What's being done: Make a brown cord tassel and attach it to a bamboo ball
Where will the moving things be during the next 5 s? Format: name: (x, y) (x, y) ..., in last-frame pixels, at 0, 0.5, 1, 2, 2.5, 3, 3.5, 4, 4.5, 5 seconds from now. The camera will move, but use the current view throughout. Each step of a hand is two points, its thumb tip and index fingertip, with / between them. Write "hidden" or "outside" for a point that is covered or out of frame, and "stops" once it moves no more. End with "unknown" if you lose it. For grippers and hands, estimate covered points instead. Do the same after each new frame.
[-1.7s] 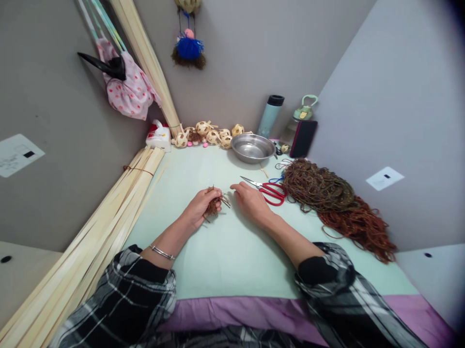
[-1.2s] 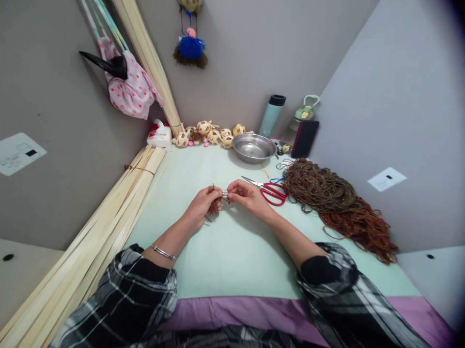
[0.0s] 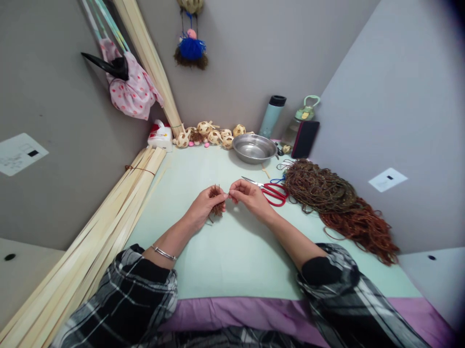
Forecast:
right hand: (230, 192)/(231, 192) (230, 189)/(230, 192) (227, 191)/(235, 203) (227, 197)/(229, 193) (229, 188)/(230, 194) (227, 193)/(230, 200) (226, 197)/(227, 198) (229, 200)/(229, 199) (229, 187)/(234, 207) (227, 192)/(231, 197)

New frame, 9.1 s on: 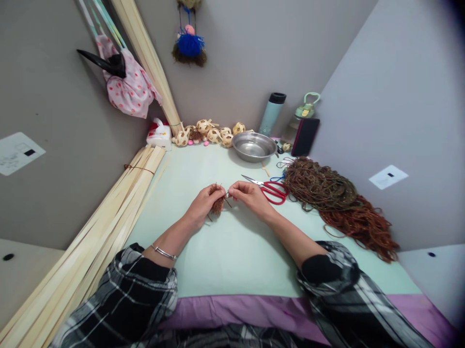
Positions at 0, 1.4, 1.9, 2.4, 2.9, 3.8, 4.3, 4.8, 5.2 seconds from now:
right hand: (227, 190)/(230, 195) (229, 196)/(229, 198) (228, 200)/(230, 202) (233, 183)/(232, 190) (230, 186)/(232, 194) (229, 192)/(230, 195) (229, 195)/(230, 198) stops

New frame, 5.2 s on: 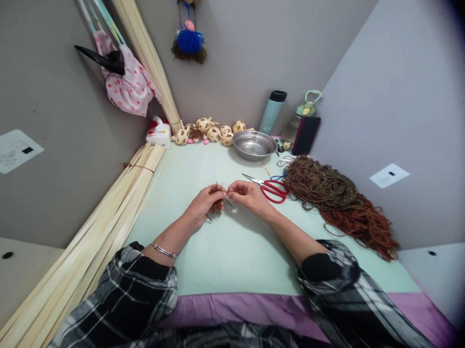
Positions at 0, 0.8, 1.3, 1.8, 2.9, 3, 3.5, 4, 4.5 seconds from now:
right hand: (228, 195)/(229, 195) (230, 195)/(230, 195) (230, 194)/(231, 195) (229, 195)/(229, 195) (231, 185)/(232, 189) (232, 182)/(230, 188) (229, 184)/(231, 199) (227, 189)/(230, 194) (229, 196)/(231, 195)

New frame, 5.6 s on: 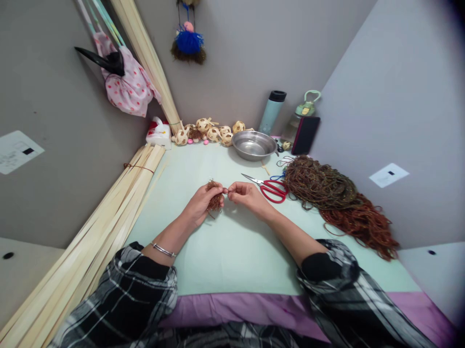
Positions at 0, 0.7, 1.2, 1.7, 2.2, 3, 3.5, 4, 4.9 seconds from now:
left hand: (225, 189)/(223, 189) (230, 193)/(226, 192) (224, 186)/(221, 185) (228, 188)/(224, 189) (231, 191)/(227, 193) (236, 203)/(234, 204) (236, 199)/(232, 202) (226, 187)/(223, 187) (228, 188)/(225, 188)
right hand: (229, 197)/(229, 196) (229, 195)/(229, 196) (227, 198)/(229, 200) (227, 188)/(228, 191) (233, 181)/(234, 189) (231, 184)/(233, 190) (233, 180)/(235, 187) (237, 176)/(237, 186) (227, 189)/(230, 198)

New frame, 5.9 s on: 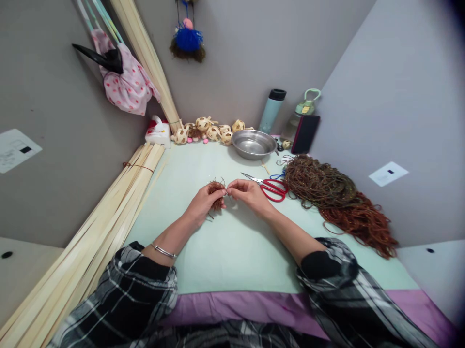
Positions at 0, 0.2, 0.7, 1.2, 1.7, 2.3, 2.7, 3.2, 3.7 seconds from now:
brown cord tassel: (217, 196) (217, 196) (215, 197) (213, 194) (216, 190) (210, 186) (218, 195) (236, 196) (224, 201)
left hand: (229, 191)/(225, 191) (228, 191)/(224, 190) (228, 191)/(224, 190) (223, 186)/(221, 187) (217, 183)/(216, 181) (215, 177)/(210, 180) (228, 191)/(223, 185) (212, 181)/(209, 178) (230, 191)/(225, 188)
right hand: (227, 191)/(227, 192) (228, 193)/(228, 193) (229, 194)/(228, 194) (228, 195)/(229, 195) (235, 178)/(237, 187) (227, 190)/(221, 196) (245, 170)/(239, 181) (246, 169)/(244, 180) (250, 167)/(253, 181)

